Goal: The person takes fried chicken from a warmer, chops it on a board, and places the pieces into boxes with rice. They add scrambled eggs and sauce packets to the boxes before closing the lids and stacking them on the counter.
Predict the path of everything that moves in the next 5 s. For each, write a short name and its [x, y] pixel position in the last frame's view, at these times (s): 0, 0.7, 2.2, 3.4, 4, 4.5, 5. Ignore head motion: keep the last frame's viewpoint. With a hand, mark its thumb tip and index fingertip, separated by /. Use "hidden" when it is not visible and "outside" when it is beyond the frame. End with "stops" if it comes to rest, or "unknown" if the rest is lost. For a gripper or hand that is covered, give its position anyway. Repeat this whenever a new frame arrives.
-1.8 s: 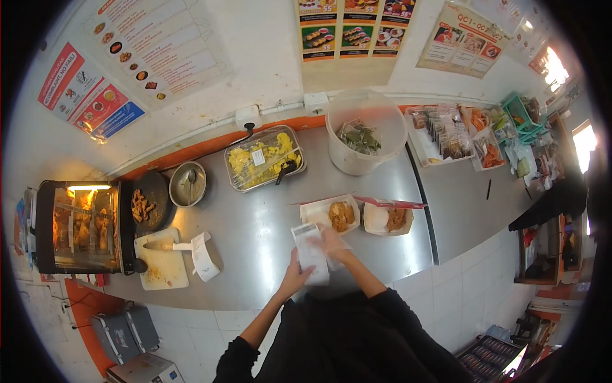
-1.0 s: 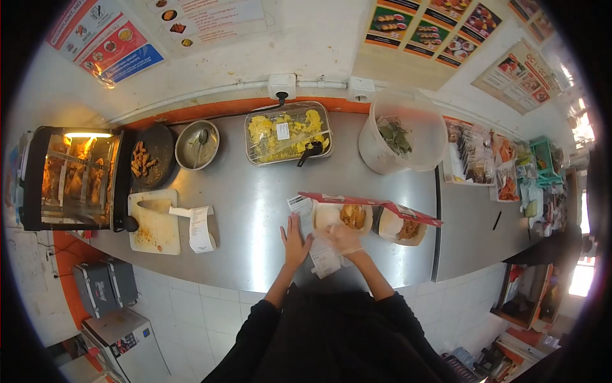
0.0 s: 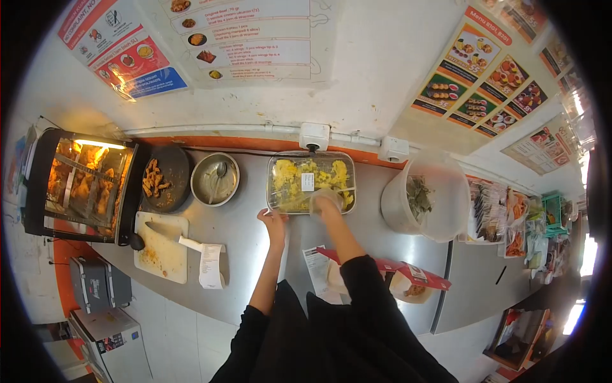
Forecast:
black serving spoon: [322, 202] [316, 198] [315, 195] [301, 198] [321, 184] [332, 207] [312, 215]
left hand: [278, 208]/[269, 207] [296, 213]/[265, 187] [278, 190]/[270, 186] [284, 204]/[276, 200] [274, 205]/[268, 201] [279, 208]/[270, 207] [286, 208]/[275, 207]
right hand: [314, 197]/[315, 196] [317, 193]/[318, 190] [316, 200]/[325, 201] [304, 198]/[304, 195] [320, 203]/[322, 203] [330, 219]/[330, 221] [323, 215]/[318, 209]

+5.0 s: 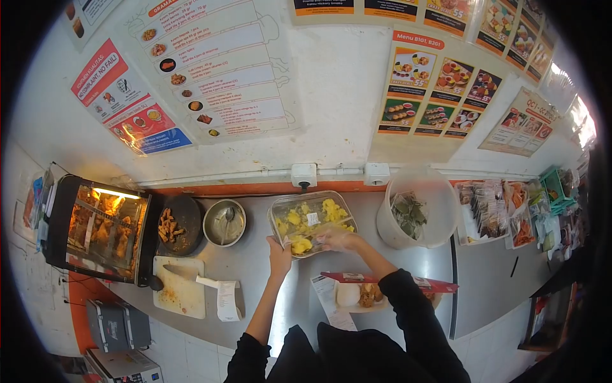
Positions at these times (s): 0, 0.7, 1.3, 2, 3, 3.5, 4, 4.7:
black serving spoon: [312, 243] [370, 267] [364, 283] [342, 227] [309, 249] [342, 242] [423, 299] [432, 291]
left hand: [287, 240]/[278, 240] [285, 239]/[279, 241] [284, 246]/[277, 246] [286, 249]/[277, 248] [289, 244]/[277, 241] [293, 241]/[282, 236] [283, 264]/[272, 250] [263, 337]/[260, 334]
right hand: [320, 241]/[316, 237] [385, 270]/[380, 271] [368, 299]/[374, 294] [343, 239]/[344, 238] [311, 248]/[309, 248] [355, 240]/[353, 243] [434, 304]/[433, 313] [428, 307]/[434, 300]

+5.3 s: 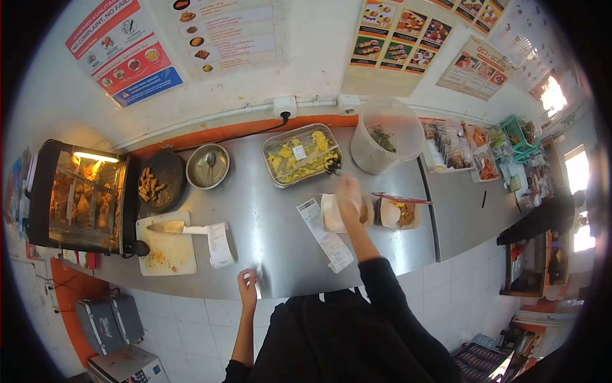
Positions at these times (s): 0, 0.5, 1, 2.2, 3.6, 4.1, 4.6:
black serving spoon: [334, 168] [309, 167] [309, 167] [309, 167] hidden hidden hidden
translucent plastic bucket: [385, 137] [385, 137] [388, 154] [389, 146] stops
small clear condiment packet: hidden hidden hidden hidden hidden [430, 143] [438, 132]
left hand: [252, 274]/[250, 271] [241, 306]/[242, 304] [301, 309]/[300, 306] [348, 215]/[337, 209] [509, 155]/[502, 146] [432, 141]/[428, 143] [440, 129]/[438, 129]
right hand: [344, 174]/[342, 180] [392, 144]/[388, 131] [381, 154]/[381, 150] [410, 214]/[408, 215] [491, 193]/[487, 193] [494, 196]/[491, 197] [495, 185]/[492, 187]

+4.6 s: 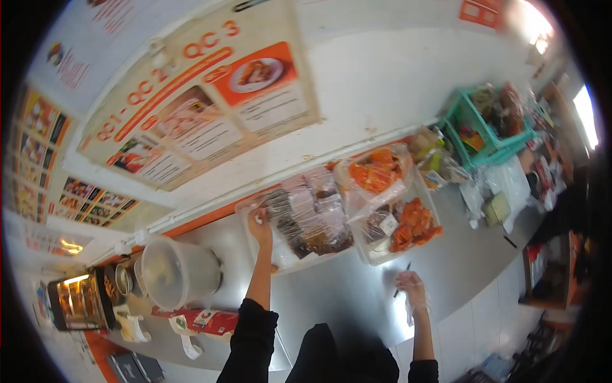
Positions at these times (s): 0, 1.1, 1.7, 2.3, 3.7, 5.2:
orange sauce packet: hidden [325, 298] [231, 339] hidden hidden hidden
small clear condiment packet: [260, 216] [259, 301] [171, 361] [240, 367] hidden [420, 334]
clear bag of orange sauce packets: hidden hidden hidden hidden [508, 262] [440, 271]
left hand: [265, 210]/[263, 211] [302, 307]/[296, 301] [171, 363]/[173, 363] [249, 366]/[245, 367] [514, 267]/[513, 261] [450, 248]/[442, 247]
right hand: [404, 275]/[401, 275] [325, 314]/[324, 305] [219, 348]/[216, 344] [420, 259]/[416, 253] [529, 239]/[509, 239] [531, 272]/[528, 270]

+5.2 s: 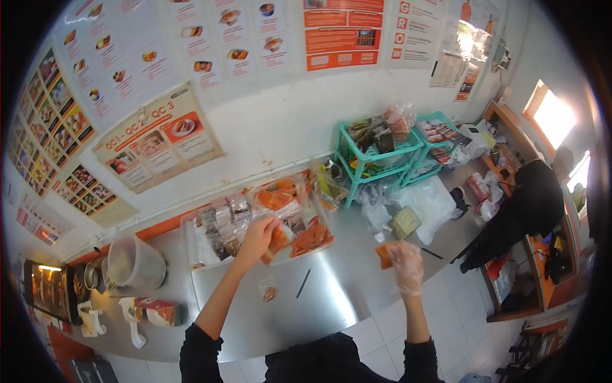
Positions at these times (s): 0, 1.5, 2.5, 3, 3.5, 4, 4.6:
green sauce packet: [131, 311] [131, 311] [131, 311] [131, 311] [131, 311] [131, 311] [134, 324]
orange sauce packet: [386, 255] [281, 305] [136, 312] [138, 307] [138, 307] [138, 307] [140, 315]
left hand: [278, 220]/[277, 223] [260, 311]/[261, 308] outside/[143, 382] [125, 334]/[121, 326] [124, 327]/[120, 317] [120, 320]/[116, 311] [110, 320]/[103, 306]
right hand: [392, 251]/[393, 251] [261, 307]/[266, 304] [120, 318]/[122, 312] [130, 338]/[128, 334] [134, 348]/[130, 339] [127, 343]/[127, 338] [149, 332]/[152, 335]

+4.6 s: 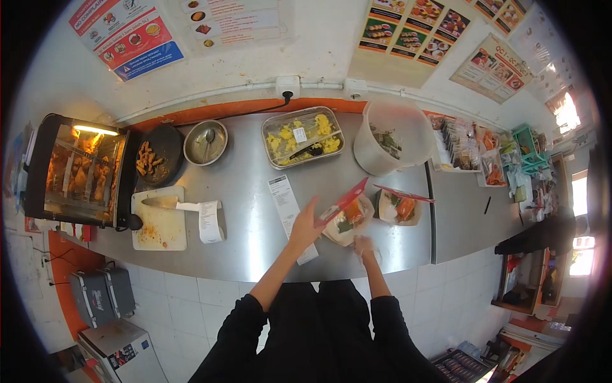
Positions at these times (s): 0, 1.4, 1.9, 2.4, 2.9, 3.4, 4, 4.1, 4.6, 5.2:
red-lidded meal box: [347, 217] [354, 256] [357, 255] [355, 247] [359, 245] [355, 236] stops
green sauce packet: [343, 226] [361, 249] [362, 245] [363, 242] [364, 238] hidden hidden hidden hidden hidden
orange sauce packet: [353, 212] [343, 256] [344, 252] [345, 248] [347, 243] hidden hidden hidden hidden hidden
left hand: [325, 223]/[313, 196] [332, 249]/[330, 239] [350, 269]/[334, 257] [345, 257]/[331, 252] [347, 259]/[333, 246] [344, 233]/[327, 226] [346, 226]/[338, 219] [346, 229]/[333, 220] [343, 247]/[331, 228] [341, 241]/[331, 227]
right hand: [353, 236]/[352, 241] [380, 259]/[382, 258] [383, 258]/[389, 247] [371, 250]/[378, 243] [374, 256]/[385, 238] [377, 222]/[373, 221] stops

